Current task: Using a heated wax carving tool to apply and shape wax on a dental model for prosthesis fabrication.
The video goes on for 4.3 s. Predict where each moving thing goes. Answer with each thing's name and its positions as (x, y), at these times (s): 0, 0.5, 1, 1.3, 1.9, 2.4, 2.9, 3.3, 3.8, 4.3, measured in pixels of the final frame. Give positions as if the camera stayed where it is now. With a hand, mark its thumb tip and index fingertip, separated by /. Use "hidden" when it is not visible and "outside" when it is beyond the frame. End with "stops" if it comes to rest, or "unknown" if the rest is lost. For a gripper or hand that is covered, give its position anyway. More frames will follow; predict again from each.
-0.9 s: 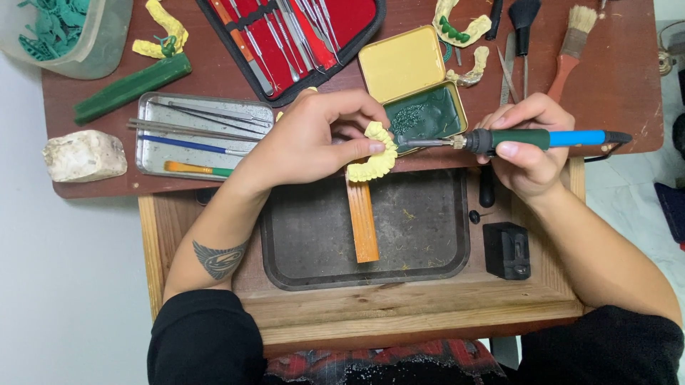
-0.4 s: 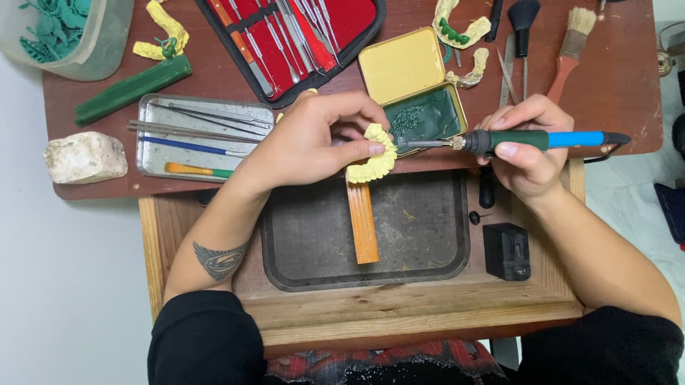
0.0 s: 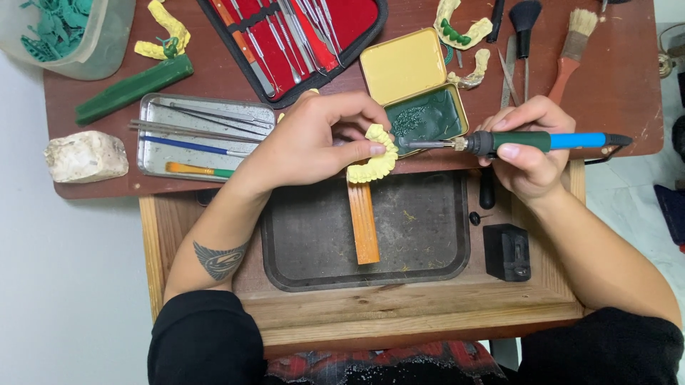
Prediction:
yellow dental arch model: (381, 159) (381, 160) (381, 159) (380, 154) (378, 168) (380, 168) (424, 163) (401, 135) (394, 128) (389, 126)
left hand: (382, 149)/(385, 132) (382, 149)/(385, 132) (382, 149)/(385, 131) (381, 146)/(389, 136) (377, 159)/(382, 149) (384, 160)/(387, 143) (413, 152)/(408, 129) (389, 121)/(380, 93) (387, 111)/(374, 94) (386, 111)/(373, 91)
right hand: (500, 147)/(503, 129) (501, 147)/(500, 129) (501, 147)/(502, 130) (507, 142)/(512, 121) (494, 130)/(506, 126) (492, 121)/(501, 125) (491, 119)/(500, 124) (492, 117)/(499, 115) (492, 120)/(502, 125) (494, 119)/(502, 126)

